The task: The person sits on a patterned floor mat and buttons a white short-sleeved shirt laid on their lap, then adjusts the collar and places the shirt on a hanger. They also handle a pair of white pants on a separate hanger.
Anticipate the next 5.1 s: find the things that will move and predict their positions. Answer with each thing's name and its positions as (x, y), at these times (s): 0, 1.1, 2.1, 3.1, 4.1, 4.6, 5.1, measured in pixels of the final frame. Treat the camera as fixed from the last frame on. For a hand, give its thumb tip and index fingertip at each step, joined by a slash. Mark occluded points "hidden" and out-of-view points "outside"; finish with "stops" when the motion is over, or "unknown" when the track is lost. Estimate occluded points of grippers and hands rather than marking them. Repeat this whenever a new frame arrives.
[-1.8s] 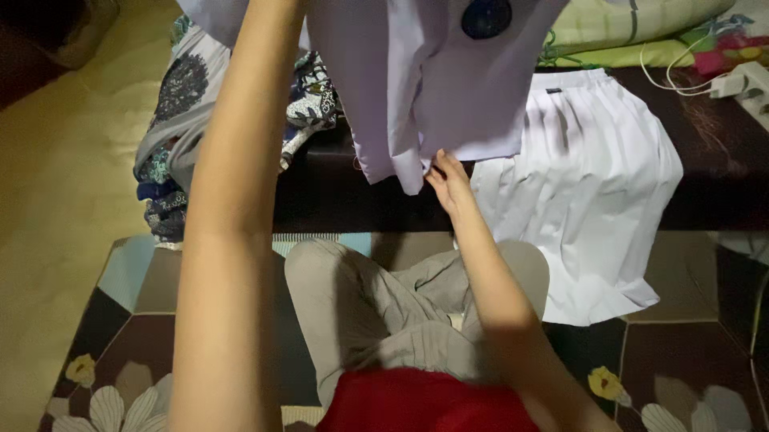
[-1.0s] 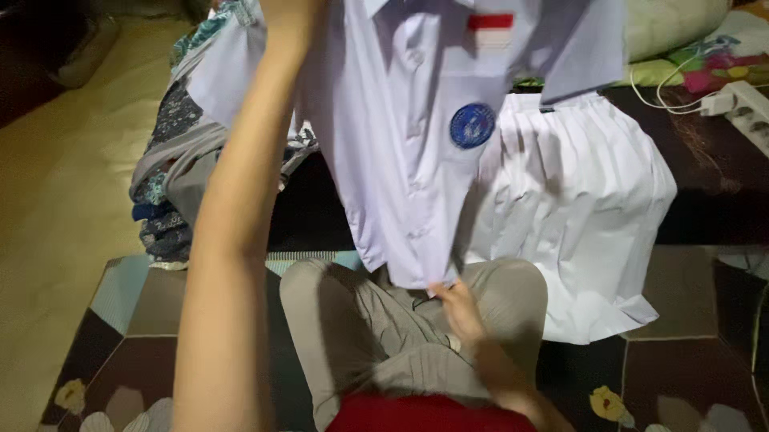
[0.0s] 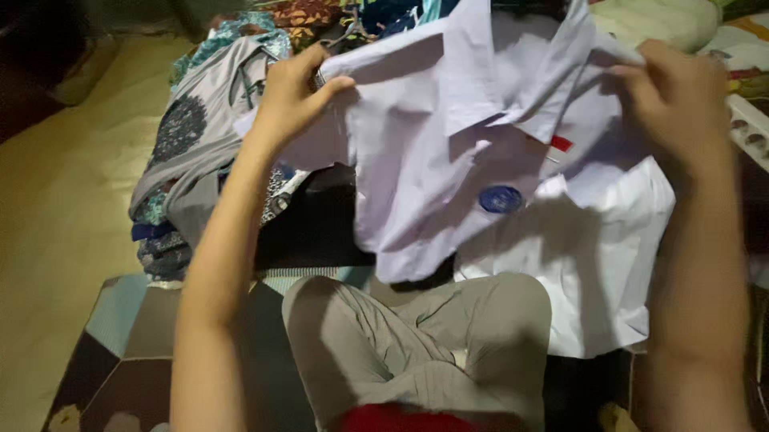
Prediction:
white short-sleeved shirt on black hanger: (451, 144) (420, 169) (404, 150) (424, 172) (375, 200) (403, 253) (409, 276)
left hand: (356, 86)/(334, 71) (384, 93)/(373, 73) (359, 64)/(350, 52) (362, 110)/(351, 110) (421, 174)/(411, 162) (431, 202)/(413, 198) (440, 192)/(420, 195)
right hand: (616, 72)/(625, 80) (520, 104)/(526, 104) (557, 140)/(575, 134) (517, 30)/(504, 41) (427, 157)/(435, 147) (418, 188)/(422, 180) (446, 197)/(449, 186)

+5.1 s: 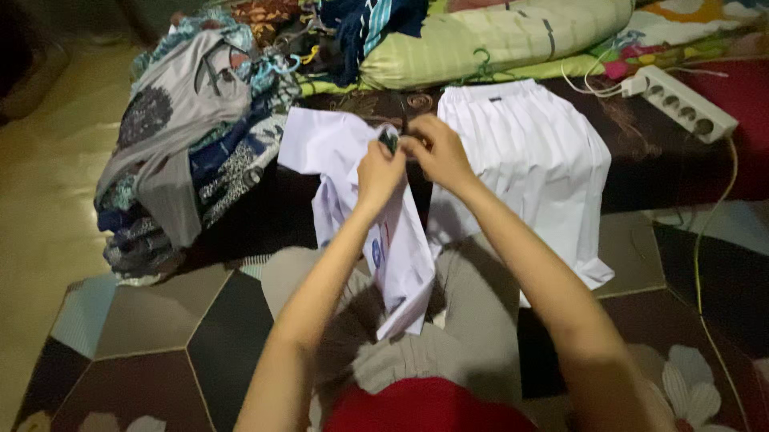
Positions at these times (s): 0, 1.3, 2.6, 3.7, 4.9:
white short-sleeved shirt on black hanger: (379, 222) (409, 200) (406, 72) outside hidden
white pleated skirt on green hanger: (529, 180) (529, 180) (535, 93) outside hidden
left hand: (401, 146)/(384, 152) (427, 97)/(409, 94) (453, 54)/(420, 57) outside unknown
right hand: (404, 141)/(407, 132) (531, 117)/(541, 115) (543, 17)/(547, 28) outside unknown

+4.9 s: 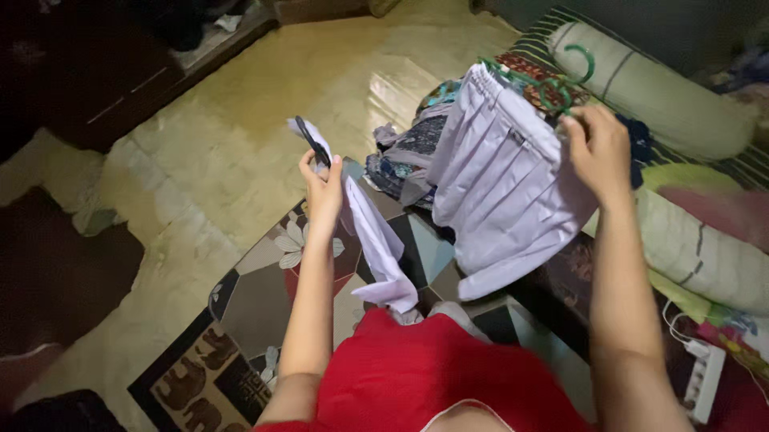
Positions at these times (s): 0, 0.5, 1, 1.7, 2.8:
white short-sleeved shirt on black hanger: (367, 234) (346, 196) (330, 173) (340, 108) (372, 38)
white pleated skirt on green hanger: (505, 186) (472, 113) (462, 98) (443, 31) hidden
left hand: (338, 159)/(315, 152) (329, 151)/(292, 137) (317, 137)/(291, 125) (328, 63)/(312, 46) (394, 6)/outside
right hand: (567, 122)/(572, 121) (552, 49)/(554, 50) outside outside unknown

